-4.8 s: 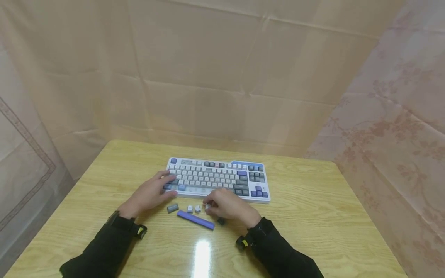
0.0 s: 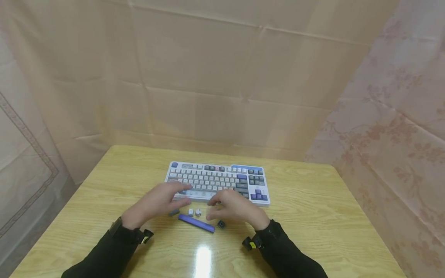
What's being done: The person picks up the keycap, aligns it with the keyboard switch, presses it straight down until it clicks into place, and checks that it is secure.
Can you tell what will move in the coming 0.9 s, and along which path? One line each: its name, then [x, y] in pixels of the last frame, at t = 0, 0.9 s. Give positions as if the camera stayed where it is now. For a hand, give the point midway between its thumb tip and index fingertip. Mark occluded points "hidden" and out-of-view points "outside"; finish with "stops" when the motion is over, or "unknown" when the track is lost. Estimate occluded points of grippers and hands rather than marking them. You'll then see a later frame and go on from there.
left hand: [192, 196] [187, 219]
right hand: [208, 212] [209, 225]

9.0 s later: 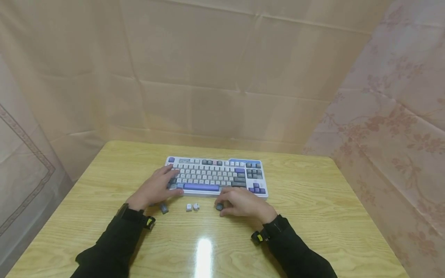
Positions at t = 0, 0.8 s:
dark gray keycap: [219, 207] [223, 194]
right hand: [218, 211] [222, 196]

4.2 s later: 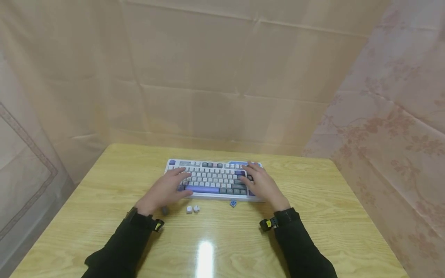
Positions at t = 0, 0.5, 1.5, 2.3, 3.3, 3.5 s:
blue-purple keycap: [233, 204] [233, 204] hidden [226, 204] [225, 209] hidden
left hand: [193, 184] [234, 199] [240, 214] [231, 205] [226, 211] unknown

